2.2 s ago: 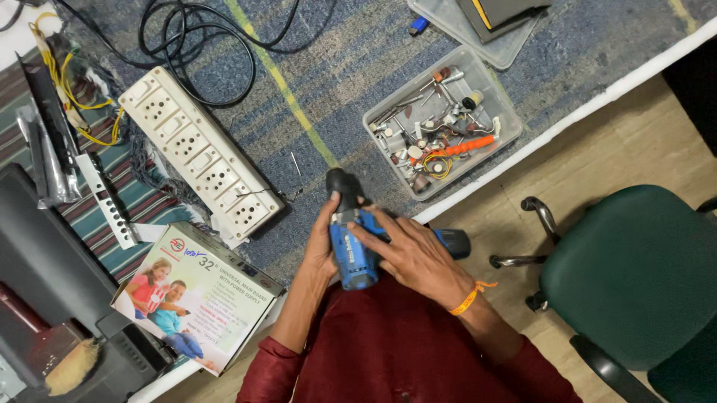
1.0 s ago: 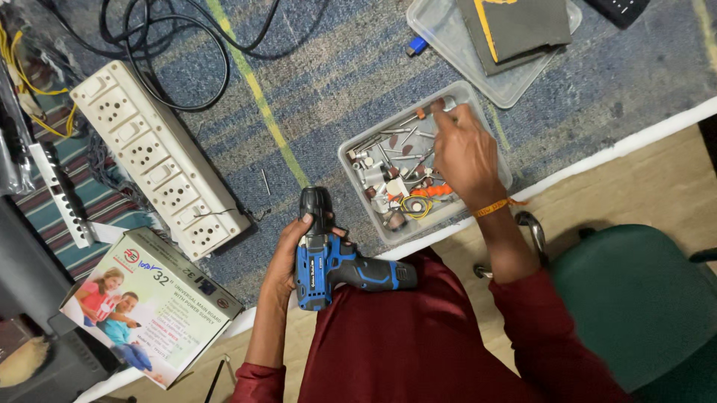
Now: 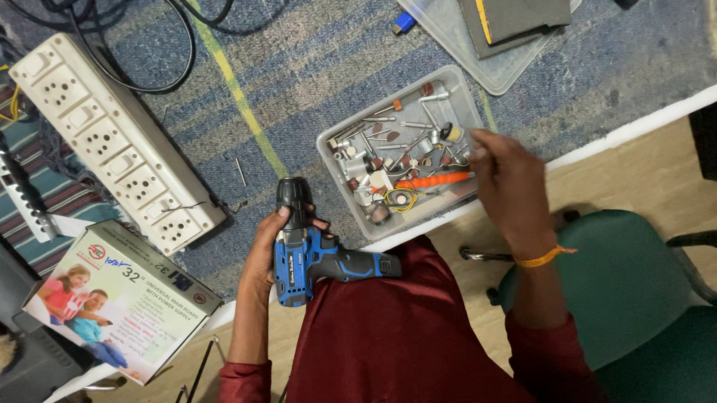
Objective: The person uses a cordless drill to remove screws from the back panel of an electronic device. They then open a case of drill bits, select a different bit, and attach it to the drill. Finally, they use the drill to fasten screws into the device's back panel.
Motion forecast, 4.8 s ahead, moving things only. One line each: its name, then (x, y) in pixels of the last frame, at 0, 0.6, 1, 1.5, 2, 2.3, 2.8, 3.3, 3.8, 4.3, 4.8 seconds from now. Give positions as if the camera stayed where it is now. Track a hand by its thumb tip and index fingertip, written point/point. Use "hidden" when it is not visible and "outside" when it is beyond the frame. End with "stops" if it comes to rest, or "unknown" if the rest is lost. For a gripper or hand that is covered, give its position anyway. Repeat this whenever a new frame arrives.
small white-tipped rotary bit: hidden hidden hidden hidden hidden hidden hidden hidden hidden (389, 169) (399, 147)
right hand: (478, 151)/(475, 131) (505, 127)/(496, 110) (488, 136)/(486, 119) (447, 149)/(441, 130) (416, 156)/(401, 128) (388, 185)/(390, 144) (419, 172)/(409, 163) (394, 160)/(386, 121) (384, 198)/(377, 186) (387, 176)/(396, 165) (402, 155)/(406, 143)

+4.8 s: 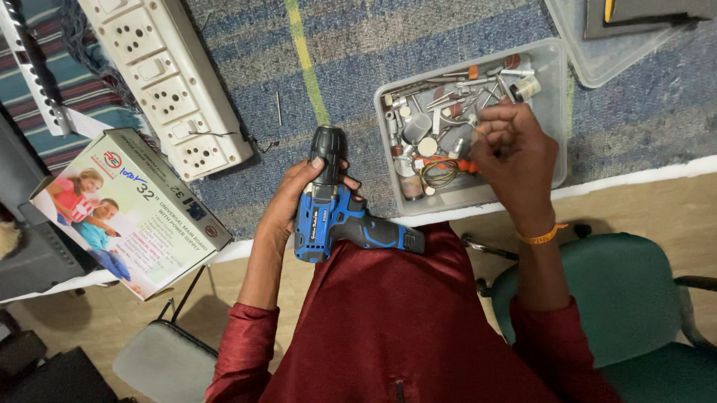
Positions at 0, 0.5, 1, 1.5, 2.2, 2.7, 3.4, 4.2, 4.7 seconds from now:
blue and black cordless drill: (328, 213) (330, 212) (330, 213) (331, 212) (333, 212) (331, 215) (322, 214) (288, 224) (339, 211)
left hand: (319, 160)/(344, 165) (320, 158)/(344, 166) (320, 158)/(343, 166) (319, 159)/(344, 166) (320, 158)/(346, 166) (318, 158)/(347, 167) (315, 157)/(344, 165) (261, 174)/(296, 170) (283, 257)/(286, 227)
right hand: (474, 133)/(484, 122) (480, 130)/(479, 130) (477, 130)/(472, 116) (432, 128)/(423, 118) (460, 149)/(468, 137) (475, 160)/(476, 146) (390, 238)/(392, 224) (315, 256)/(297, 221) (373, 221)/(394, 199)

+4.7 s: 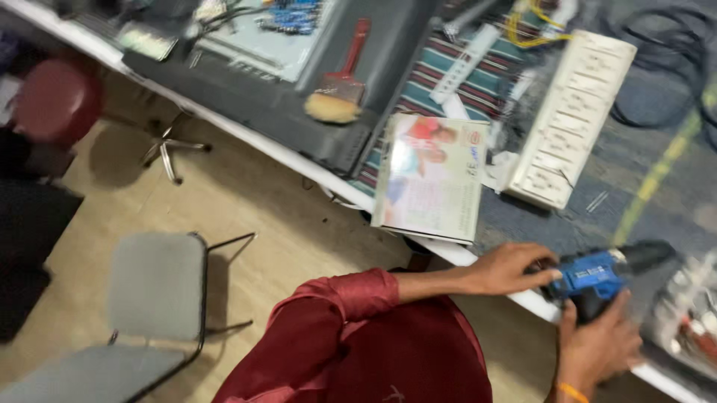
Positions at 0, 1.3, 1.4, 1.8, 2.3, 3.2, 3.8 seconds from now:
drill bit case with clear lid and green insert: (149, 41) (130, 78) (130, 81) (111, 94) (387, 185) (453, 171) (464, 184)
left hand: (555, 277)/(552, 259) (136, 65)/(102, 74) (115, 76)/(88, 89) (75, 70)/(72, 71) (416, 143)/(428, 154) (464, 119)/(496, 155) (479, 151)/(486, 160)
right hand: (564, 306)/(621, 301) (415, 262)/(425, 253) (402, 254)/(414, 242) (359, 225)/(365, 212) (390, 212)/(432, 198) (447, 206)/(489, 192) (504, 220)/(507, 206)

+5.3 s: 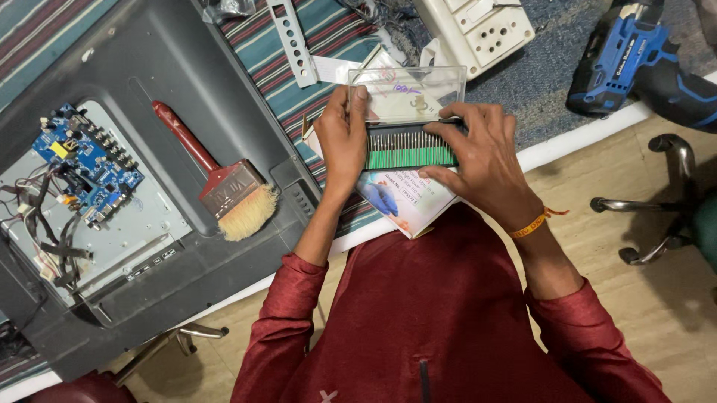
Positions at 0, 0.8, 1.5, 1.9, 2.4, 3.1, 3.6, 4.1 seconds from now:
left hand: (361, 87)/(362, 105) (361, 97)/(369, 106) (361, 108)/(374, 105) stops
right hand: (418, 179)/(430, 130) (423, 179)/(430, 134) (425, 175)/(429, 129) (424, 176)/(431, 134) (433, 156)/(437, 145) (510, 126)/(497, 132) (501, 125)/(488, 150) (490, 127)/(480, 123)

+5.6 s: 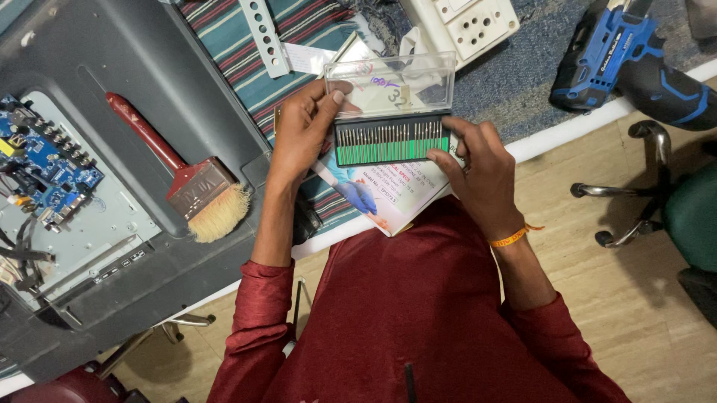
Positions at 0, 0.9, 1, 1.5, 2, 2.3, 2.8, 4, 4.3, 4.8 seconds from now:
thin metal drill bit: hidden hidden hidden hidden hidden hidden hidden (417, 149) (380, 180) (434, 135)
right hand: (431, 152)/(446, 123) (429, 152)/(433, 122) (430, 151)/(432, 125) (432, 149)/(434, 126) (431, 150)/(437, 135) (415, 159)/(420, 121) (415, 155)/(418, 129) (422, 153)/(432, 149) (388, 181)/(400, 175) (450, 134)/(448, 112)

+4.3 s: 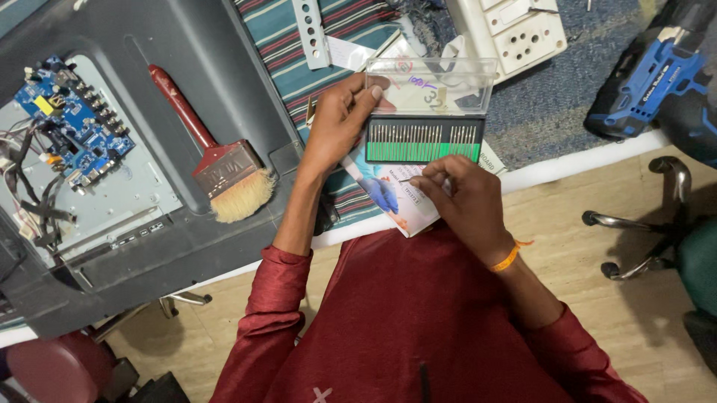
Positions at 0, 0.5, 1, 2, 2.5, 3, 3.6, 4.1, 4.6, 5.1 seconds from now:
thin metal drill bit: (589, 4) (589, 4) (589, 4) (589, 4) outside (436, 127) (426, 135) (439, 141) hidden hidden
thin metal drill bit: (408, 180) (472, 141) (446, 134) hidden hidden hidden hidden hidden hidden hidden
left hand: (379, 89)/(388, 91) (378, 87)/(388, 84) (375, 86)/(385, 85) (379, 72)/(387, 76) (377, 77)/(380, 82) (377, 76)/(381, 77) (371, 77)/(376, 76) (375, 74)/(380, 77) (371, 74)/(376, 69) (370, 72)/(373, 64)
right hand: (416, 181)/(429, 177) (489, 142)/(490, 120) (449, 128)/(456, 118) (611, 23)/(616, 11) (580, 12)/(579, 9) (475, 143)/(446, 131) (438, 167)/(436, 150) (446, 171)/(445, 167) (429, 163)/(450, 109) (431, 165)/(448, 107)

